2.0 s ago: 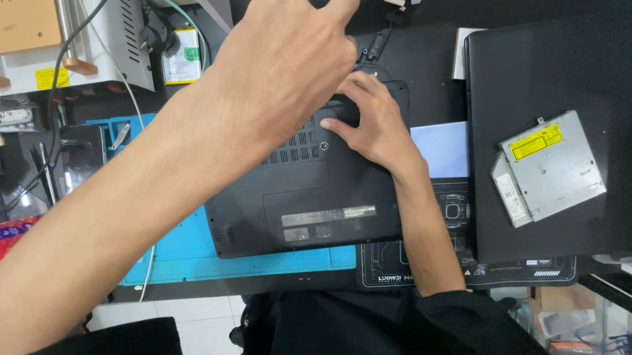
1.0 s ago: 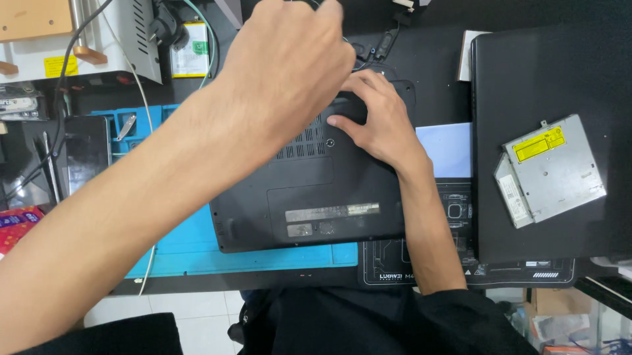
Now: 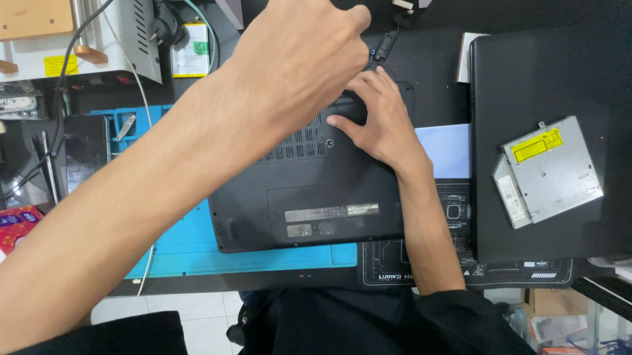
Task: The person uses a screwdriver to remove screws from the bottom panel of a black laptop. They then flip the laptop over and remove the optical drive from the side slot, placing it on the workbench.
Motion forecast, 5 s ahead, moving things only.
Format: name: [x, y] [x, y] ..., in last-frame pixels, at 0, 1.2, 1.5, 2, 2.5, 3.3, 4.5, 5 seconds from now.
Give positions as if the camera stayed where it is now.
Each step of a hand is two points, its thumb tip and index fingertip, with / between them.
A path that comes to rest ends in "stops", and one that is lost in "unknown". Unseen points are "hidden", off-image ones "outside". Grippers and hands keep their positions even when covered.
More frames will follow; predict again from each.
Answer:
black Acer laptop: [310, 170] [310, 170] [310, 170] [308, 172] [313, 162] [312, 159] [323, 153] [321, 150]
black-handled screwdriver: hidden hidden hidden [202, 135] [189, 123] [212, 160] [180, 213] [182, 212]
left hand: [318, 71]/[317, 65] [304, 77]/[305, 70] [307, 62]/[299, 62] [189, 150]/[194, 163] [175, 147]/[197, 148] [197, 186]/[198, 187] [173, 227]/[161, 224] [274, 238]/[233, 192]
right hand: [332, 122]/[340, 89] [330, 121]/[342, 86] [331, 120]/[342, 85] [379, 84]/[395, 82] [383, 84]/[402, 75] [385, 83]/[401, 77] [374, 138]/[409, 88] [397, 153]/[431, 117]

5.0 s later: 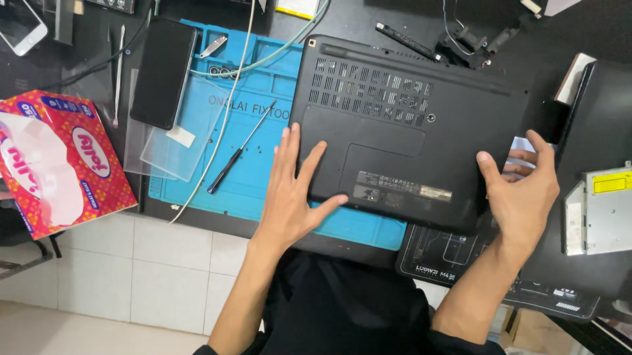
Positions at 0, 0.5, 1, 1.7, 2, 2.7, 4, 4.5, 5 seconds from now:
black Acer laptop: [405, 133] [408, 138] [427, 150] [312, 197] [221, 172] [227, 135] [416, 167] [431, 161] [431, 161]
silver optical drive with yellow label: [607, 210] [607, 210] [607, 210] [607, 210] [607, 210] [607, 210] [607, 210] [621, 220] [580, 214]
left hand: [346, 203]/[325, 145] [348, 196]/[327, 142] [378, 210]/[356, 139] [360, 327]/[346, 39] [208, 218]/[199, 105] [91, 192]/[93, 168] [331, 149]/[310, 143] [382, 152]/[376, 118] [566, 224]/[578, 189]
right hand: [481, 158]/[528, 133] [506, 156]/[519, 147] [551, 198]/[555, 154] outside/[299, 295] outside/[310, 251] [355, 149]/[385, 107] [491, 190]/[533, 178] [580, 205]/outside [568, 193]/outside

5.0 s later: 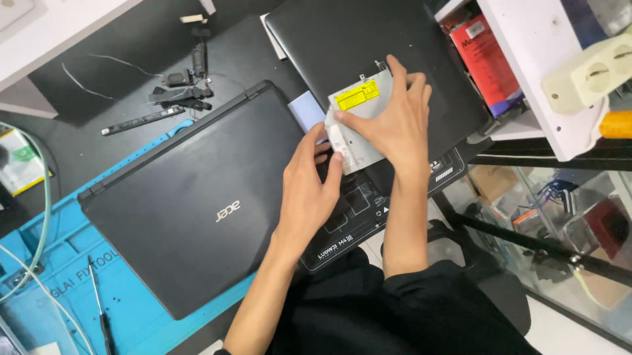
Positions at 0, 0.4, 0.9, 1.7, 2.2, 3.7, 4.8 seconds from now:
black Acer laptop: [205, 200] [205, 200] [205, 200] [198, 214] [179, 223] stops
silver optical drive with yellow label: [367, 120] [363, 130] [124, 258] [58, 282] [45, 279] [80, 310] [75, 277]
left hand: [338, 155]/[321, 124] [307, 175]/[297, 141] [150, 300]/[159, 267] [21, 269]/[10, 270] outside outside/[67, 351] [39, 283]/[43, 266]
right hand: [340, 118]/[393, 56] [383, 109]/[385, 107] [147, 324]/[97, 326] [214, 170]/[198, 129] [212, 170]/[197, 126] [144, 245]/[132, 262] [182, 209]/[157, 183]

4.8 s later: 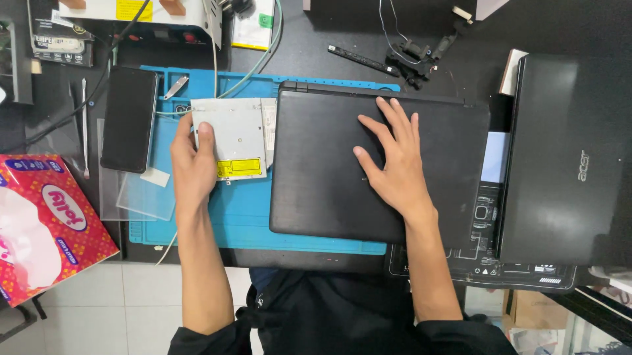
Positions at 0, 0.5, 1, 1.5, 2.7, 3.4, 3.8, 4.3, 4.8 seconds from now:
silver optical drive with yellow label: [233, 139] [248, 146] [248, 141] [249, 142] [211, 136] [243, 135] [245, 137] [259, 150] [218, 135]
left hand: [207, 123]/[209, 112] [216, 127]/[218, 115] [216, 123]/[215, 108] [218, 124]/[214, 110] [181, 124]/[179, 113] [217, 118]/[216, 108] [221, 121]/[217, 110] [229, 159]/[219, 138] [199, 139]/[187, 130]
right hand: [357, 152]/[361, 119] [357, 151]/[361, 119] [356, 150]/[361, 119] [356, 151]/[361, 120] [340, 142]/[341, 123] [340, 145]/[340, 128] [341, 143]/[340, 127] [287, 169]/[287, 145] [321, 144]/[325, 121]

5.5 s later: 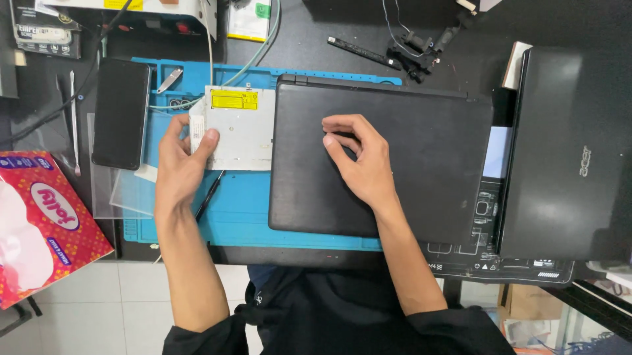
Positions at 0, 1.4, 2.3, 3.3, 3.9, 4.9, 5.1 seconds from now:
black Acer laptop: [378, 161] [378, 161] [378, 161] [378, 161] [378, 161] [390, 155] [391, 155]
silver optical drive with yellow label: [235, 128] [229, 137] [244, 138] [243, 136] [255, 138] stops
left hand: [215, 133]/[206, 119] [205, 128]/[204, 124] [223, 128]/[221, 124] [221, 125]/[219, 121] [236, 125]/[236, 122] [230, 122]/[228, 120] [231, 122]/[226, 122]
right hand: [327, 140]/[326, 124] [325, 144]/[323, 130] [327, 141]/[325, 128] [285, 235]/[267, 205] [284, 241]/[274, 215] [465, 127]/[500, 84] [468, 130]/[499, 89]

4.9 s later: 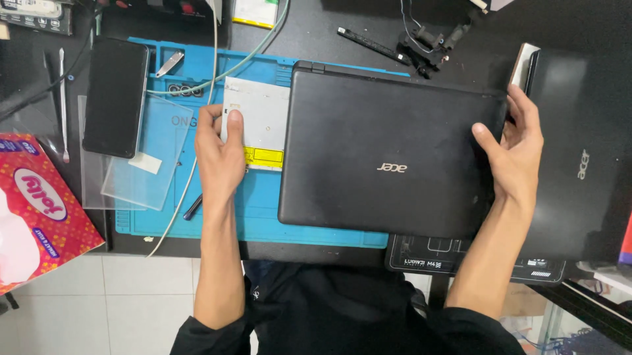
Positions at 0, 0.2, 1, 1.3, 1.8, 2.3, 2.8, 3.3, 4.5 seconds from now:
black Acer laptop: [393, 153] [393, 153] [379, 154] [382, 154] [380, 151] [376, 153] [378, 157] [385, 177] [402, 179]
silver optical drive with yellow label: [260, 124] [260, 125] [236, 136] [233, 133] [235, 126] [212, 131] [195, 110] [213, 130] [178, 227]
left hand: [235, 112]/[232, 110] [237, 111]/[230, 111] [209, 128]/[206, 121] [208, 125]/[206, 114] [212, 113]/[207, 102] [184, 120]/[180, 113] [179, 139]/[177, 111] [213, 170]/[245, 133] [145, 255]/[84, 171]
right hand: [472, 129]/[508, 88] [473, 131]/[506, 92] [497, 94]/[477, 95] [508, 100]/[489, 109] [512, 103]/[492, 115] [505, 97]/[489, 115] [513, 101]/[489, 104] [491, 90]/[455, 88] [480, 67]/[438, 79]

